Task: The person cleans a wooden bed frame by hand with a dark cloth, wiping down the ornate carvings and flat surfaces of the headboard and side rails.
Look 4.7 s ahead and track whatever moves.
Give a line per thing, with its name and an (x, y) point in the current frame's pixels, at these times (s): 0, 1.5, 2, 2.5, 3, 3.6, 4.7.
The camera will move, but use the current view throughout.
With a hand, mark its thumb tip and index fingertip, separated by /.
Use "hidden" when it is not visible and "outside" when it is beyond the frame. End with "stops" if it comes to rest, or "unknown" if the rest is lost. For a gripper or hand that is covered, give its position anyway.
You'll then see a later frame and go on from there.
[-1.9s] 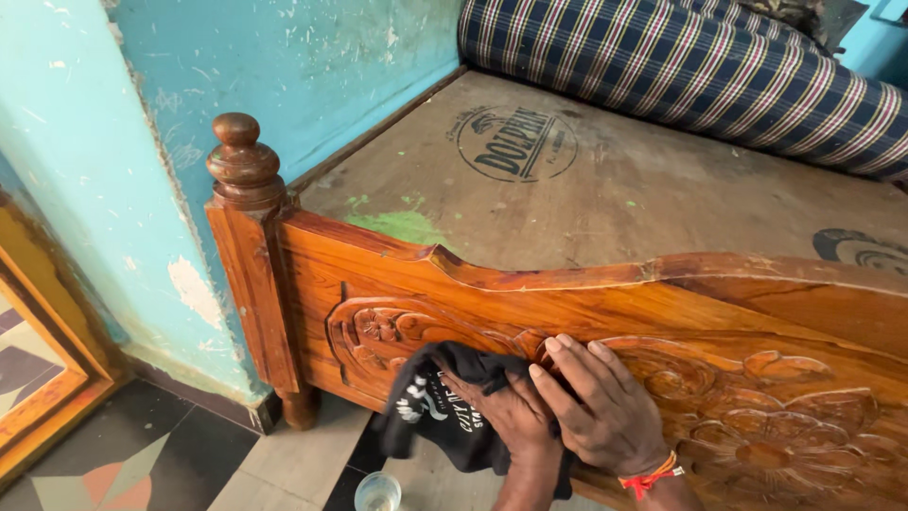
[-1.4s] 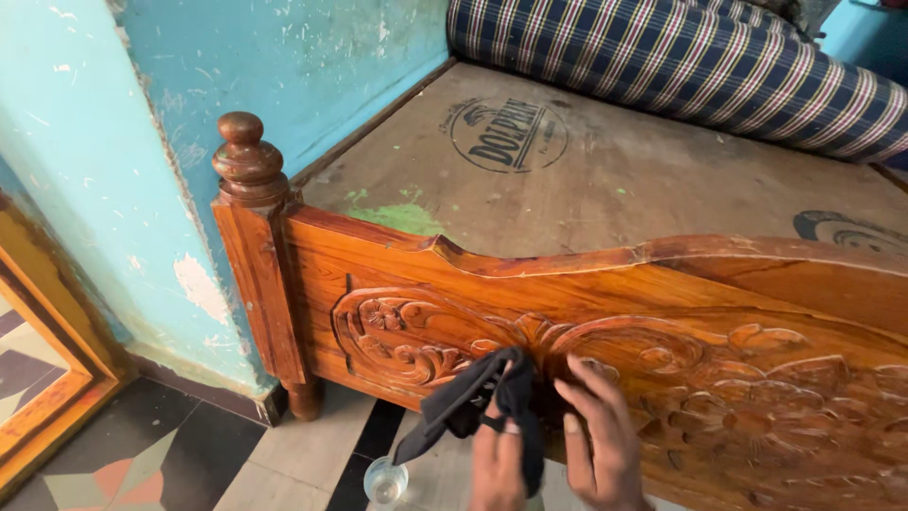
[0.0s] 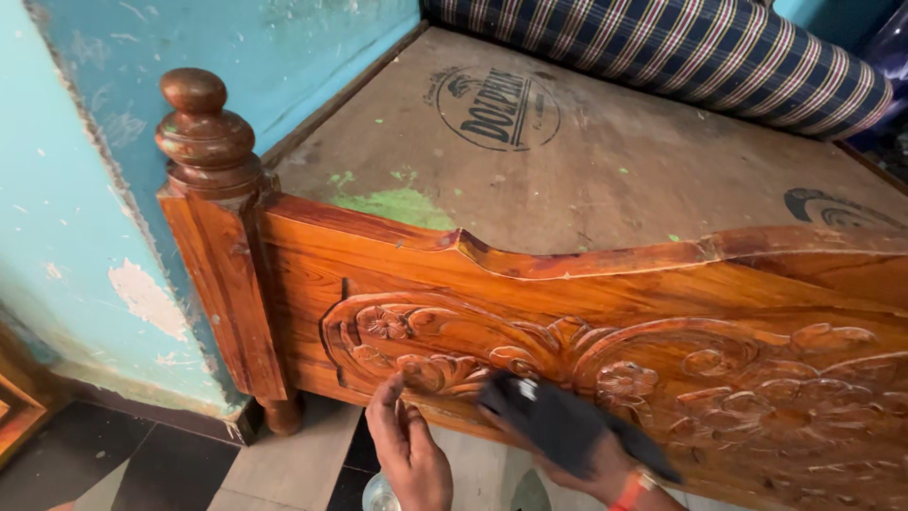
dark cloth with white print: (565, 423) (565, 426) (622, 378) (674, 376) outside outside outside
left hand: (408, 416)/(394, 383) (480, 425)/(425, 371) (485, 432)/(429, 373) (555, 405)/(524, 343) (632, 334)/(625, 278) (624, 333)/(615, 280) (625, 330)/(617, 279)
right hand: (521, 428)/(485, 390) (544, 437)/(513, 405) (587, 388)/(583, 357) (628, 374)/(617, 342) (791, 346)/(823, 305) (849, 373)/(874, 333) outside

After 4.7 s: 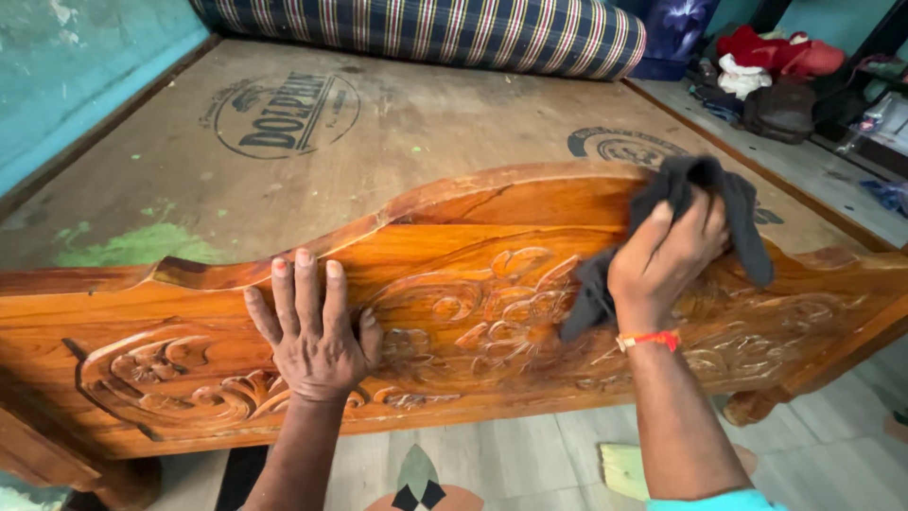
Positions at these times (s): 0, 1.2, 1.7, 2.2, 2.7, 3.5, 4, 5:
dark cloth with white print: (681, 213) (597, 243) (527, 160) (719, 256) (548, 355) (585, 350) (603, 399) (561, 415)
left hand: (365, 307)/(333, 264) (365, 308)/(332, 265) (387, 298)/(371, 253) (543, 265)/(570, 200) stops
right hand: (653, 197)/(668, 177) (560, 147)/(565, 149) (457, 218)/(471, 181) (697, 256)/(733, 226) (502, 373)/(505, 352) (520, 346)/(523, 335) (565, 391)/(584, 370) (574, 375)/(579, 401)

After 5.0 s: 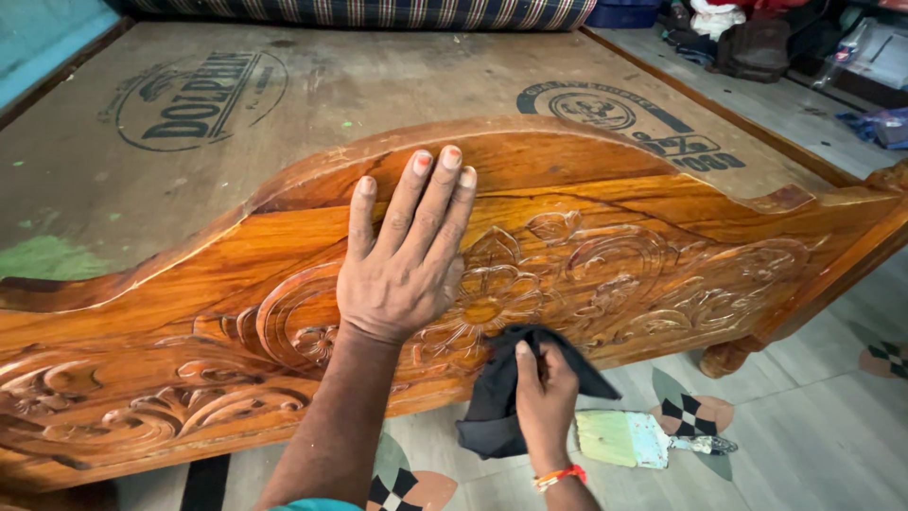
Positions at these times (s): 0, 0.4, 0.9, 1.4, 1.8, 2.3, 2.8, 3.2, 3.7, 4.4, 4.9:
dark cloth with white print: (508, 390) (521, 427) (475, 389) (481, 419) (507, 437) (483, 420) (501, 408) (452, 418) (468, 405) (438, 419) (491, 419)
right hand: (520, 348)/(527, 374) (541, 365)/(551, 386) (494, 365)/(510, 354) (518, 364)/(520, 353) (566, 341)/(544, 343) (512, 359)/(512, 347) (511, 364)/(511, 352) (502, 367)/(506, 359) (495, 373)/(500, 356) (469, 388)/(469, 364) (512, 360)/(520, 350)

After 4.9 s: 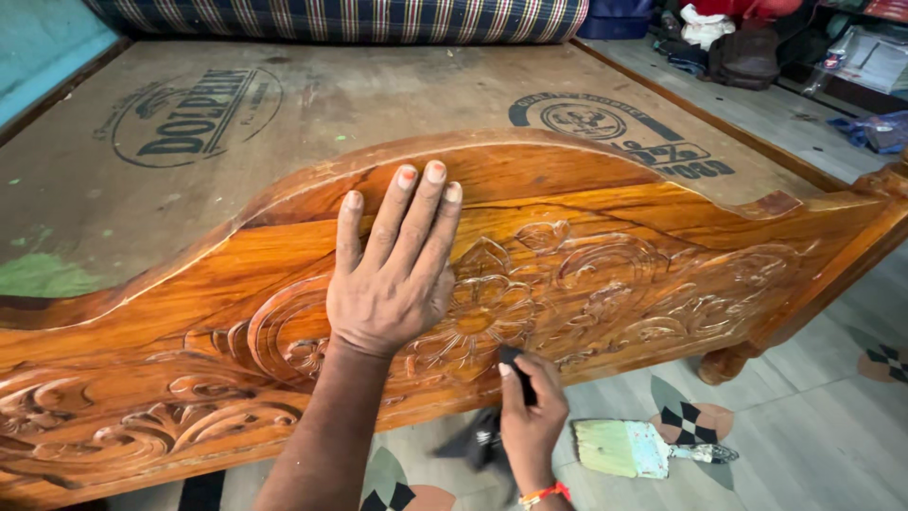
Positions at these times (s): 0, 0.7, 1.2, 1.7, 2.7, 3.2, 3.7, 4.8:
dark cloth with white print: (487, 430) (499, 427) (491, 403) (489, 401) (464, 413) (469, 431) (458, 432) (455, 438)
right hand: (507, 369)/(515, 360) (501, 364)/(499, 353) (498, 367)/(492, 356) (500, 374)/(490, 356) (475, 379)/(468, 372) (478, 369)/(482, 360) (462, 375)/(459, 364) (469, 366)/(473, 359)

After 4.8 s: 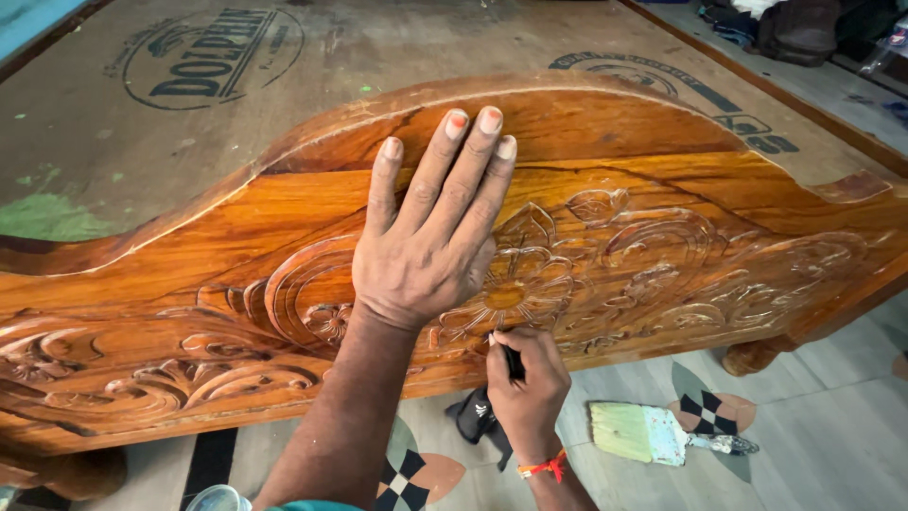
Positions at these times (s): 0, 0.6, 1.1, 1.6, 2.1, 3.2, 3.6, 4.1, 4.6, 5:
dark cloth with white print: (480, 414) (484, 413) (484, 409) (473, 410) (463, 418) (440, 432) (447, 424) (429, 438) (461, 430) (519, 415)
left hand: (472, 213)/(502, 137) (471, 214)/(502, 138) (474, 213)/(505, 138) (477, 222)/(503, 143) (476, 225)/(501, 149) (429, 294)/(448, 247) (426, 293)/(447, 245) (426, 292)/(445, 245) (427, 295)/(444, 247) (421, 292)/(442, 244)
right hand: (497, 341)/(502, 334) (488, 345)/(492, 338) (507, 334)/(514, 330) (488, 334)/(488, 326) (487, 333)/(496, 323) (476, 336)/(484, 336) (492, 320)/(499, 324) (471, 333)/(478, 340) (485, 353)/(491, 350) (539, 323)/(546, 312)

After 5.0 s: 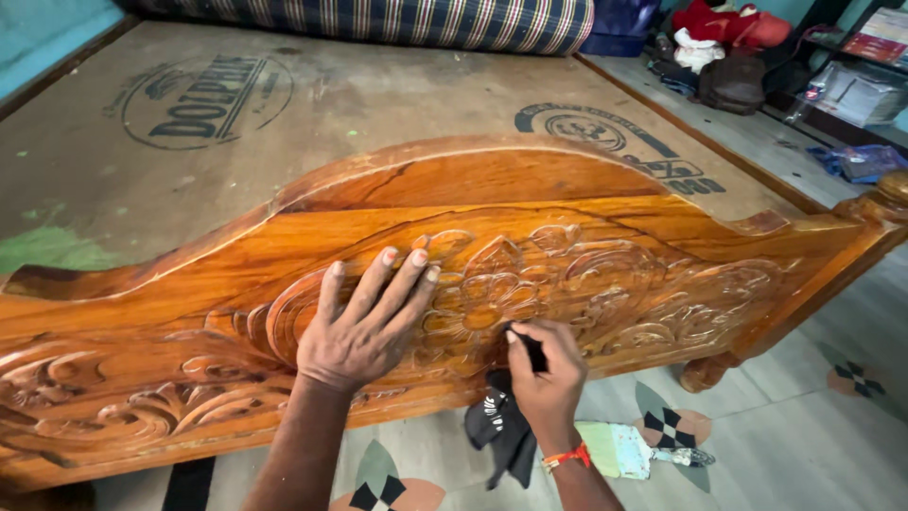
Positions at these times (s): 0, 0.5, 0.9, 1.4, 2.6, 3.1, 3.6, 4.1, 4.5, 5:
dark cloth with white print: (497, 420) (531, 416) (510, 411) (526, 402) (509, 410) (527, 392) (509, 406) (482, 402) (510, 401) (511, 389)
right hand: (512, 338)/(518, 327) (534, 333)/(536, 320) (512, 337)/(514, 324) (542, 326)/(547, 318) (526, 326)/(526, 317) (548, 326)/(556, 320) (536, 333)/(539, 323) (498, 334)/(493, 323) (538, 324)/(539, 316) (541, 296)/(549, 287)

